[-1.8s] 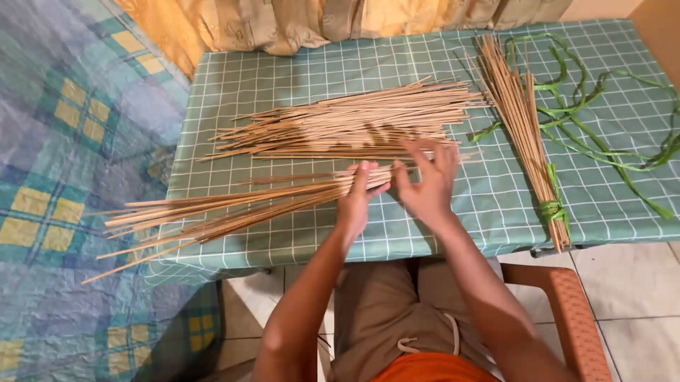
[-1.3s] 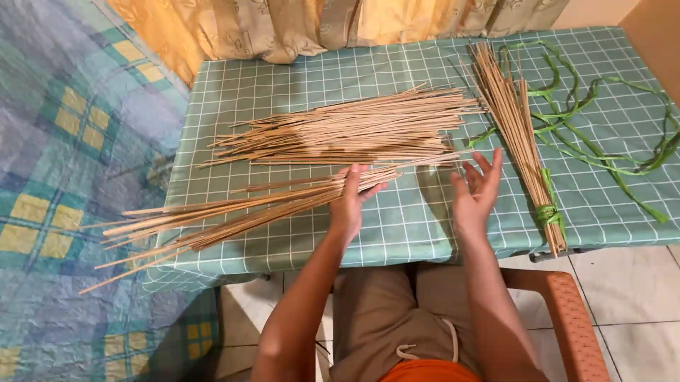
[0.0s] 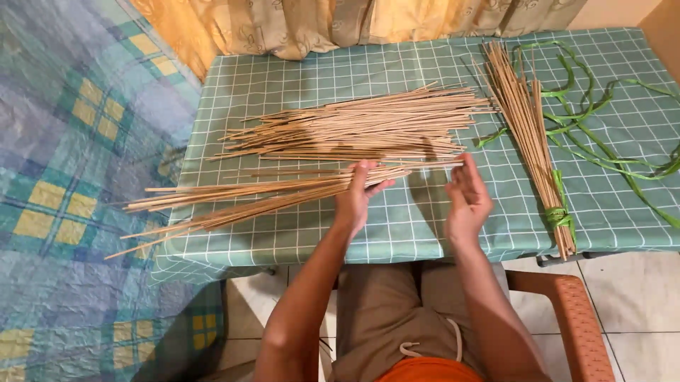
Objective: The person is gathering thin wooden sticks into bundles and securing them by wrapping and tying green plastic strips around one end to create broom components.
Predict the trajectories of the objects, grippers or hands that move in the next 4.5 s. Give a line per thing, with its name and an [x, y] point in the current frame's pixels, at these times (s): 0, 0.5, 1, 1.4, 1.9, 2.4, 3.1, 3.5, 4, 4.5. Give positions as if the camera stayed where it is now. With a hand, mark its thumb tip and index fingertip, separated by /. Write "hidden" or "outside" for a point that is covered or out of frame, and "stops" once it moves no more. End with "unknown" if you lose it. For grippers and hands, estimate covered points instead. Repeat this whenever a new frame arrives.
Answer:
left hand: [361, 165]/[370, 165] [374, 169]/[386, 173] [374, 170]/[389, 186] [371, 168]/[384, 182] [370, 167]/[384, 181] [366, 165]/[384, 168] [373, 168]/[387, 172] [369, 166]/[380, 168] [374, 169]/[386, 173] [378, 171]/[388, 175]
right hand: [451, 185]/[471, 155] [413, 191]/[418, 171] [413, 191]/[414, 186] [427, 130]/[427, 124] [415, 141]/[416, 135] [479, 127]/[472, 123] [433, 166]/[439, 149] [452, 176]/[458, 159] [417, 192]/[417, 174] [428, 196]/[427, 162]

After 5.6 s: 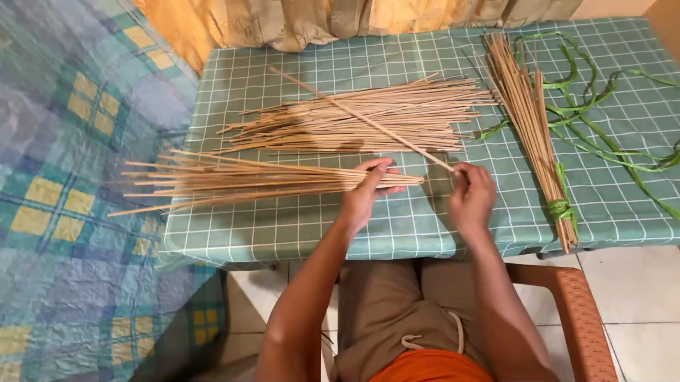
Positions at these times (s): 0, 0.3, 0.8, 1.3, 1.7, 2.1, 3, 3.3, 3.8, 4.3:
thin wooden stick: [363, 120] [312, 160] [316, 168] hidden hidden hidden hidden hidden hidden hidden
left hand: [380, 166]/[389, 160] [395, 172]/[407, 169] [378, 163]/[388, 162] [384, 164]/[394, 165] [375, 161]/[383, 161] [372, 160]/[381, 161] [375, 164]/[384, 150] [387, 167]/[399, 168] [389, 167]/[398, 163] [383, 166]/[394, 162]
right hand: [460, 173]/[456, 169] [436, 185]/[430, 177] [475, 179]/[484, 150] [420, 200]/[453, 154] [424, 183]/[438, 146] [418, 142]/[420, 124] [445, 174]/[439, 168] [443, 185]/[432, 176] [438, 186]/[430, 174] [436, 174]/[440, 163]

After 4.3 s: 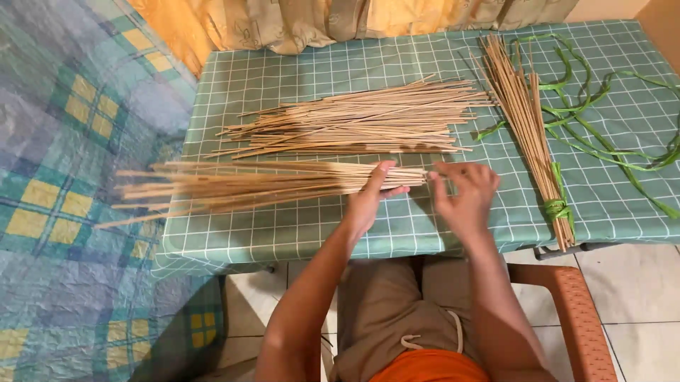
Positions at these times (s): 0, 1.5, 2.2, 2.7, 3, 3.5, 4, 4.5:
left hand: [381, 167]/[391, 163] [371, 164]/[382, 160] [374, 165]/[385, 161] [375, 167]/[384, 164] [384, 170]/[393, 167] [382, 169]/[390, 167] [392, 174]/[400, 172] [387, 172]/[402, 185]
right hand: [433, 175]/[437, 164] [468, 173]/[468, 163] [469, 169]/[479, 159] [451, 171]/[464, 167] [437, 177]/[455, 173] [451, 173]/[456, 170] [443, 179]/[433, 179] [428, 182]/[432, 180]

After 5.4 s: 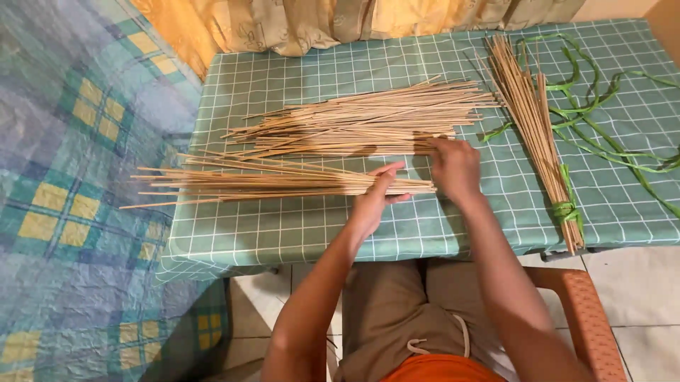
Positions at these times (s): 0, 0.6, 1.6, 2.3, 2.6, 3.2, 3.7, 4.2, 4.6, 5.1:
untied bundle of wooden sticks: [285, 183] [280, 181] [270, 186] [278, 185] [281, 187] [282, 186] [282, 187] [281, 189] [283, 185] [295, 180]
thin wooden stick: hidden [388, 163] [388, 163] [388, 163] [388, 163] [388, 163] [388, 163] [388, 163] [388, 163] [411, 171]
left hand: [390, 173]/[402, 165] [384, 167]/[395, 161] [369, 162]/[379, 163] [374, 163]/[384, 164] [375, 167]/[384, 167] [372, 165]/[383, 166] [376, 166]/[386, 168] [383, 169]/[392, 170] [376, 166]/[391, 168] [383, 172]/[400, 164]
right hand: [434, 153]/[431, 141] [453, 142]/[447, 136] [452, 164]/[464, 138] [472, 179]/[531, 150] [460, 185]/[518, 150] [448, 193]/[495, 156] [439, 198]/[487, 159] [434, 198]/[452, 161] [425, 220]/[436, 216] [452, 199]/[454, 195]

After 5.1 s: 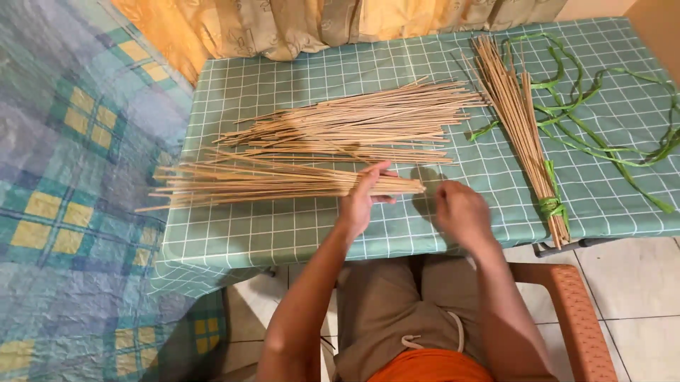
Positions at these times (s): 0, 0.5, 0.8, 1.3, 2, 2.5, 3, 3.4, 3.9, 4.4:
untied bundle of wooden sticks: [285, 183] [286, 174] [281, 173] [279, 191] [272, 186] [281, 184] [271, 185] stops
thin wooden stick: [388, 170] [405, 172] hidden hidden hidden hidden hidden hidden hidden hidden
small bunch of wooden sticks: hidden hidden hidden hidden hidden [356, 154] [356, 154] [367, 149] [374, 137] hidden
left hand: [371, 172]/[387, 164] [388, 182]/[399, 168] [389, 179]/[402, 187] [360, 166]/[378, 166] [364, 171]/[386, 190] [380, 173]/[401, 168] [367, 169]/[383, 163] [365, 168]/[380, 158] [372, 170]/[374, 148] [366, 168]/[384, 172]
right hand: [440, 197]/[441, 193] [451, 193]/[439, 182] [435, 197]/[417, 187] [458, 184]/[511, 156] [415, 195]/[412, 188] [417, 192]/[415, 187] [413, 161]/[411, 146] [449, 154]/[439, 146] [453, 159]/[450, 154] [428, 176]/[438, 156]

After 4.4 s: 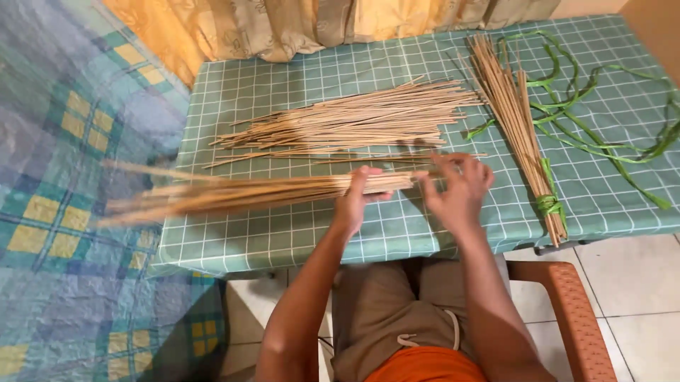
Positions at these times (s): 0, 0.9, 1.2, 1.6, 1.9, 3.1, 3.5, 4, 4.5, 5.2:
left hand: [362, 169]/[380, 172] [354, 166]/[370, 168] [354, 166]/[370, 169] [354, 166]/[368, 169] [353, 166]/[367, 169] [358, 169]/[370, 173] [367, 172]/[381, 176] [377, 177]/[393, 182] [366, 170]/[379, 174] [369, 172]/[382, 175]
right hand: [423, 176]/[433, 156] [453, 172]/[498, 139] [451, 176]/[491, 141] [437, 184]/[471, 148] [429, 187]/[463, 151] [458, 169]/[480, 145] [453, 172]/[463, 154] [429, 187]/[431, 169] [447, 182]/[447, 173] [441, 184]/[451, 157]

